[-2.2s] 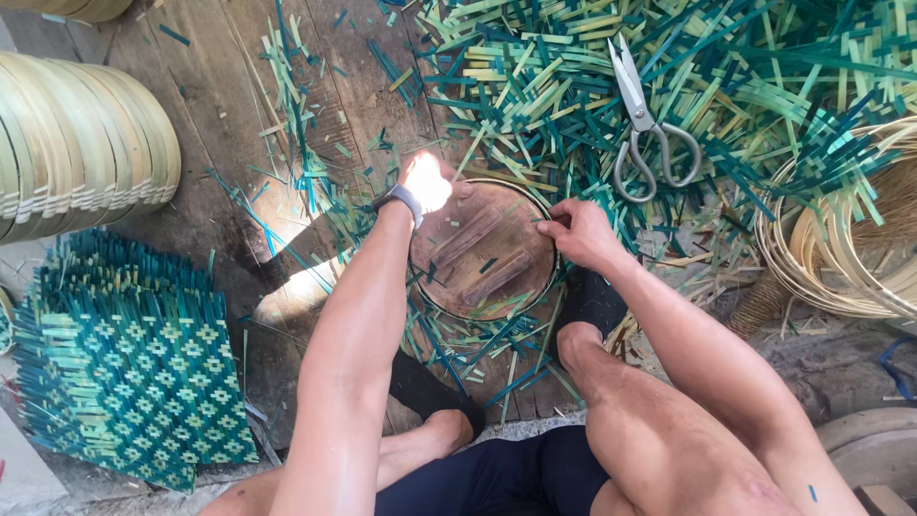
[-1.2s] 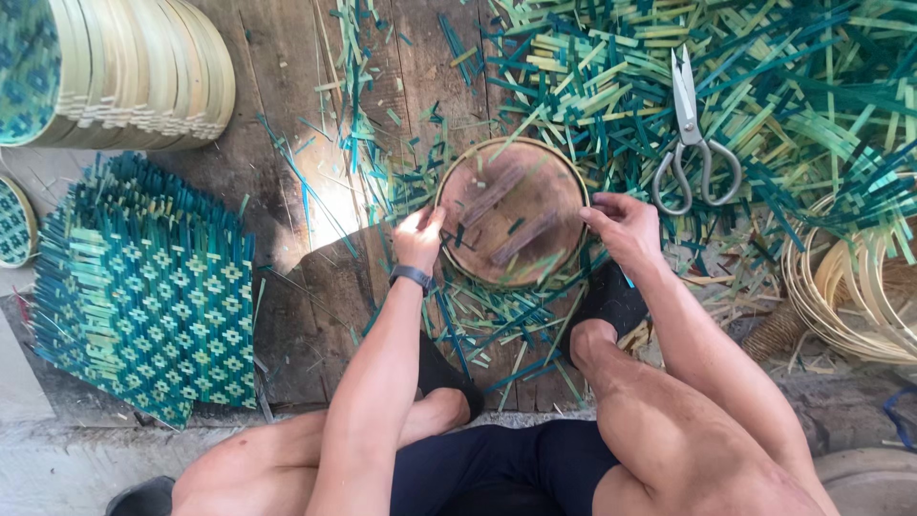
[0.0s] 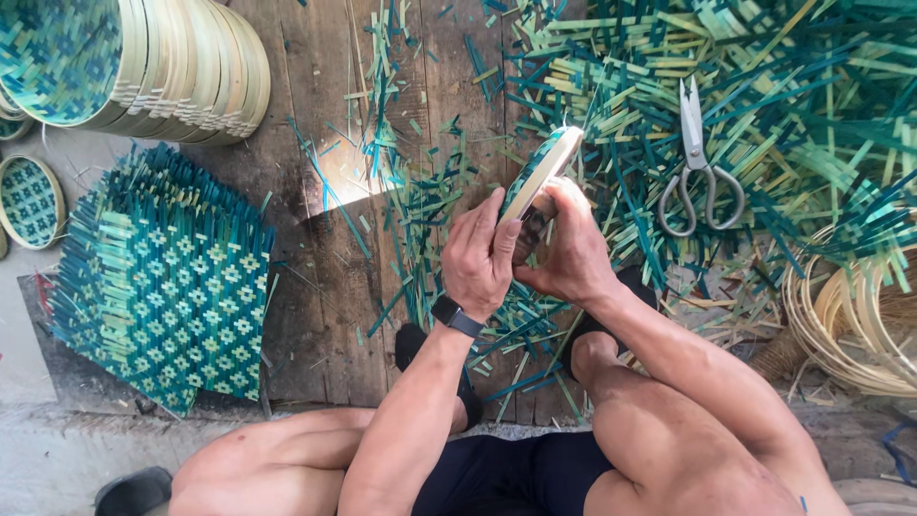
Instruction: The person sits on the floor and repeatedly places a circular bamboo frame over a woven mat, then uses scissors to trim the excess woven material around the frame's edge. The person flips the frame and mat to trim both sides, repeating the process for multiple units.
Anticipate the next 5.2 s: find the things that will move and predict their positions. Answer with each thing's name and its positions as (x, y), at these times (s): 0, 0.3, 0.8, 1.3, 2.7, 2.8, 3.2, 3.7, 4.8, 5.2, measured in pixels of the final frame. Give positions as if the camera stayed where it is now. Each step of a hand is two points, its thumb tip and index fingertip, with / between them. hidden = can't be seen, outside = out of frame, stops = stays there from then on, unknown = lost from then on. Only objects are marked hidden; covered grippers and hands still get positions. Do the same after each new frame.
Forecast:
round wooden mold: (542, 215) (584, 220) (621, 232) (518, 194) hidden hidden hidden hidden hidden hidden
round woven tray with bamboo rim: (537, 175) (455, 182) outside outside outside outside outside outside outside hidden
teal patterned woven mat: hidden hidden hidden hidden (477, 190) (502, 202) (516, 196) (513, 179) (515, 190) (515, 190)
thin bamboo hoop: hidden hidden hidden hidden hidden hidden hidden hidden outside (663, 356)
left hand: (520, 223)/(501, 188) (377, 187)/(390, 182) (442, 125)/(441, 122) (449, 200)/(449, 189) (455, 299)/(469, 271) (496, 301)/(512, 277) (417, 216)/(412, 211) (422, 207)/(416, 199) (392, 189)/(355, 157) (568, 287)/(569, 240)
right hand: (517, 262)/(554, 182) (586, 274)/(627, 195) (622, 283)/(669, 212) (585, 211)/(577, 193) (647, 180)/(589, 197) (595, 204)/(590, 194) (598, 214)/(598, 196) (650, 213)/(661, 200) outside (663, 251)/(685, 224)

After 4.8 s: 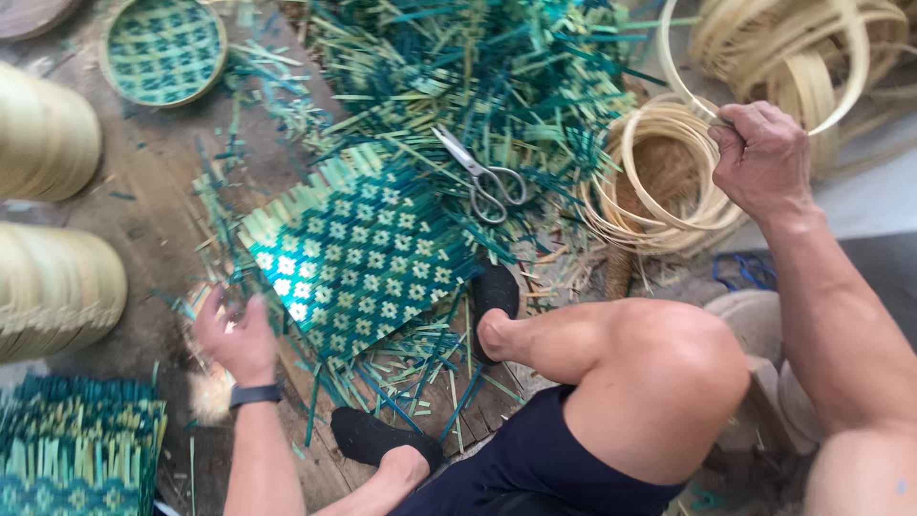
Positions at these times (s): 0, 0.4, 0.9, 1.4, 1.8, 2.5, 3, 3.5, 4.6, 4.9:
teal patterned woven mat: (358, 251) (358, 251) (358, 251) (358, 251) (358, 251) (358, 251) (358, 251) (358, 251) (358, 251) (354, 230)
thin bamboo hoop: (764, 43) (409, 269) (438, 347) (311, 233) (380, 283) (378, 259) (378, 250) (380, 248) (383, 254) (374, 241)
left hand: (259, 296)/(216, 285) (331, 256)/(334, 235) (288, 263)/(349, 310) (205, 288)/(249, 283) (255, 267)/(270, 299) (316, 287)/(309, 280) (331, 291)/(313, 277) (328, 283)/(318, 282) (334, 288)/(323, 282) (335, 204)/(326, 195)
right hand: (714, 132)/(719, 123) (365, 206)/(349, 182) (344, 308)/(327, 306) (383, 143)/(372, 169) (401, 187)/(415, 215) (430, 226)/(420, 204) (421, 209)/(419, 196) (430, 211)/(431, 203) (420, 224)/(426, 202) (406, 301)/(351, 260)

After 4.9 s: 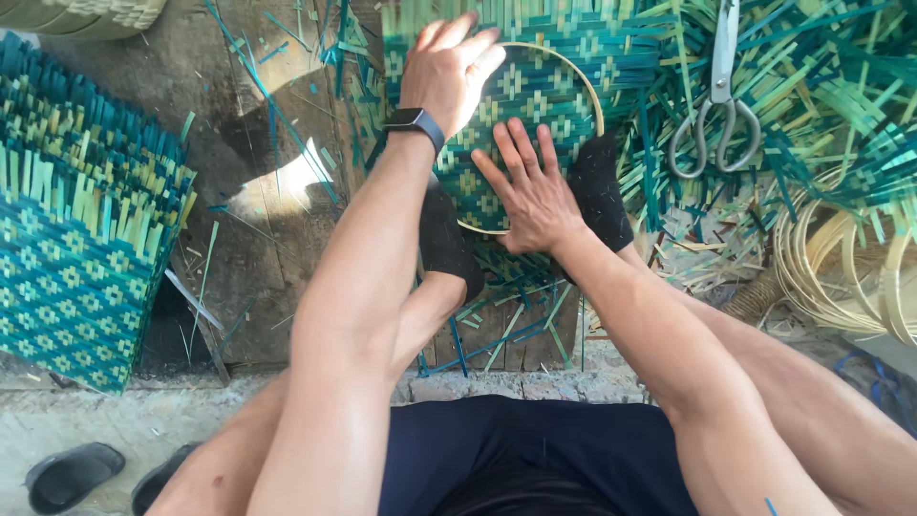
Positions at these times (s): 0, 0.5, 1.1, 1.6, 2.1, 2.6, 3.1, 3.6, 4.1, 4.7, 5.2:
round wooden mold: hidden hidden hidden hidden hidden hidden hidden hidden (495, 138) (522, 160) (521, 164)
teal patterned woven mat: (519, 126) (517, 118) (517, 137) (504, 140) (508, 152) (498, 160) (505, 135) (497, 139) (500, 166) (513, 185) (522, 173)
thin bamboo hoop: (516, 138) (514, 138) (515, 144) (502, 146) (511, 151) (510, 156) (507, 135) (497, 140) hidden hidden hidden
left hand: (496, 53)/(490, 29) (491, 43)/(487, 35) (494, 43)/(496, 44) (489, 43)/(477, 50) (461, 50)/(436, 11) (418, 110)/(416, 119) (402, 136)/(384, 129) (403, 135)/(390, 128) (369, 133)/(384, 142) (395, 158)/(373, 143) (473, 160)/(436, 142)
right hand: (503, 229)/(474, 147) (486, 219)/(472, 155) (540, 38)/(541, 39) (555, 53)/(551, 81) (468, 25)/(472, 54) (431, 74)/(473, 76) (761, 82)/(779, 68) (613, 174)/(619, 167) (676, 108)/(609, 121) (495, 214)/(513, 108) (495, 208)/(541, 119)

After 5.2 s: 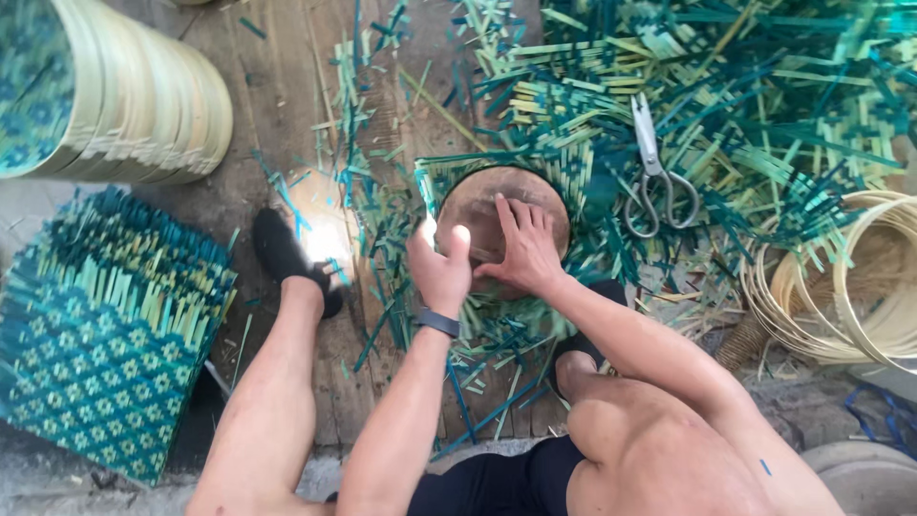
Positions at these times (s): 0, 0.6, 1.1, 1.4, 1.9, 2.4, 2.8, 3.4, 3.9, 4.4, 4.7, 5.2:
round wooden mold: (503, 229) (480, 219) (477, 205) (477, 205) (477, 205) (477, 205) (474, 176) (483, 193) (490, 194) (495, 196) (492, 203) (499, 214)
teal patterned woven mat: (503, 236) (485, 219) (478, 209) (478, 209) (478, 209) (478, 209) (474, 180) (478, 202) (486, 202) (490, 203) stops
large metal scissors: (652, 168) (642, 161) (631, 239) (650, 105) (649, 10) (673, 218) (625, 223) (586, 177) (595, 164) (567, 154) (586, 163) (580, 169)
heap of green bamboo offcuts: (709, 107) (709, 107) (709, 107) outside outside outside stops
left hand: (459, 232)/(428, 224) (516, 219)/(483, 181) (505, 50)/outside (524, 60)/outside (514, 90)/(481, 37) (488, 94)/(456, 55) (504, 199)/(444, 167) (511, 209)/(453, 167) (507, 226)/(473, 164) (500, 233)/(490, 161) (486, 244)/(497, 173) (487, 255)/(513, 182)
right hand: (485, 268)/(506, 192) (641, 210)/(670, 178) (628, 238)/(634, 233) (630, 91)/(643, 85) (631, 4)/(645, 13) (659, 226)/(683, 233) (617, 245)/(643, 229) (592, 184)/(611, 174) (604, 173)/(621, 156) (584, 172)/(606, 145) (608, 176)/(618, 146) (591, 185)/(608, 162)

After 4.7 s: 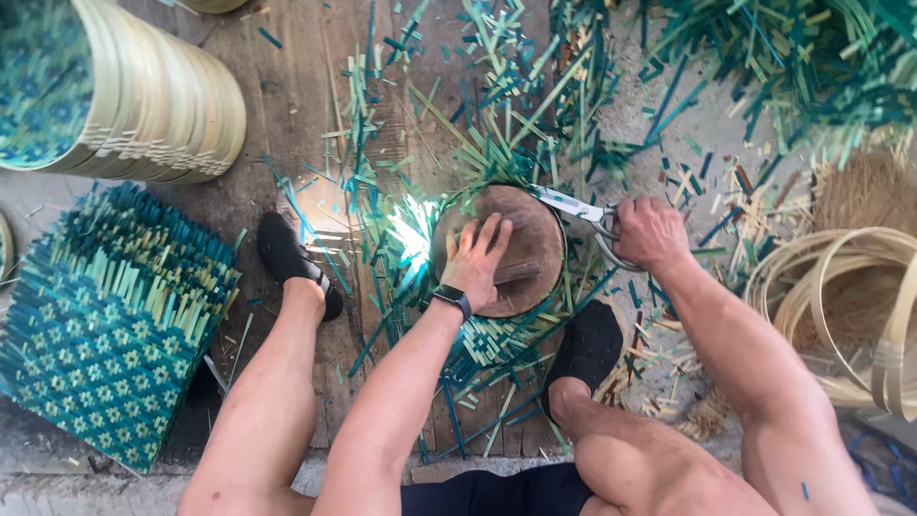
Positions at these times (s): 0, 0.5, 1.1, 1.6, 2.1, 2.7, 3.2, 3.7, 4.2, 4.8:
round wooden mold: (499, 249) (505, 261) (497, 260) (496, 260) (491, 259) (492, 269) stops
large metal scissors: (598, 216) (591, 222) (567, 218) (562, 210) (559, 213) (582, 225) (577, 237) (553, 225) (559, 230) (577, 221)
left hand: (489, 292)/(505, 225) (489, 303)/(521, 236) (525, 281)/(477, 226) (506, 287)/(487, 220) (524, 265)/(452, 230) (511, 297)/(492, 224) (497, 305)/(507, 229) (496, 309)/(508, 238) (525, 296)/(490, 234) (504, 318)/(516, 247)
right hand: (619, 234)/(632, 204) (601, 241)/(621, 220) (588, 241)/(602, 214) (588, 230)/(601, 207) (578, 230)/(592, 211) (593, 240)/(616, 218) (587, 245)/(599, 231) (579, 235)/(586, 230) (579, 235)/(580, 220) (600, 246)/(600, 213)

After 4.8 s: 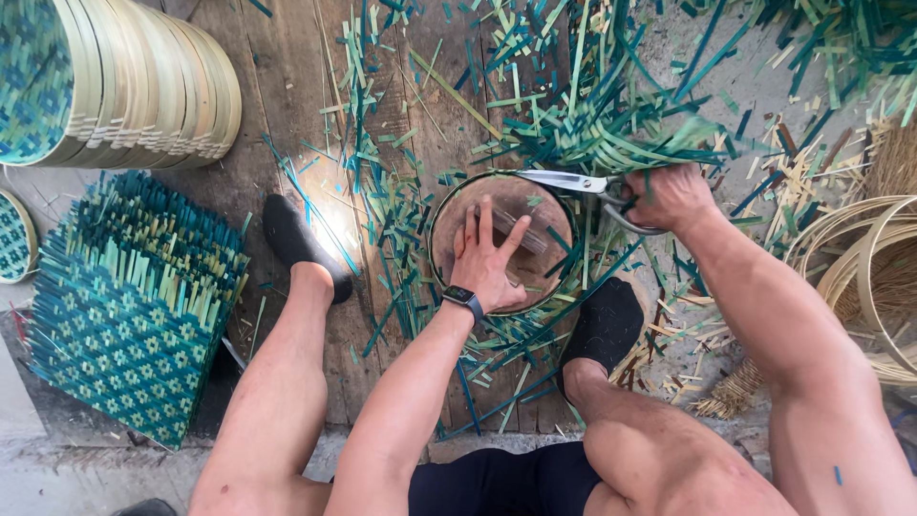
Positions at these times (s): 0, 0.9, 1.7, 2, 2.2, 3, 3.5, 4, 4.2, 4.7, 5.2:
round wooden mold: (502, 244) (503, 251) (509, 257) (505, 256) (502, 254) (507, 228) (504, 228) (542, 217) (555, 204) (586, 251) (577, 232)
teal patterned woven mat: hidden hidden hidden hidden hidden hidden hidden (512, 189) (530, 181) (421, 193) (493, 237)
thin bamboo hoop: (502, 245) (504, 253) (506, 257) (503, 255) (502, 254) (507, 229) (504, 229) (526, 196) (543, 187) (421, 193) (493, 237)
large metal scissors: (598, 185) (568, 183) (704, 138) stops
left hand: (518, 293)/(528, 219) (495, 306)/(541, 239) (535, 219)/(542, 193) (534, 213)/(537, 188) (497, 192)/(491, 170) (459, 272)/(454, 277) (472, 286)/(468, 288) (489, 264)/(460, 230) (511, 240)/(489, 201) (327, 180)/(338, 181) (403, 200)/(407, 225)
right hand: (623, 212)/(624, 174) (598, 190)/(607, 170) (560, 260)/(572, 254) (559, 253)/(574, 250) (560, 270)/(580, 262) (578, 247)/(586, 240) (571, 250)/(584, 249) (534, 248)/(587, 174) (521, 230)/(559, 184) (622, 278)/(592, 245) (605, 251)/(588, 249)

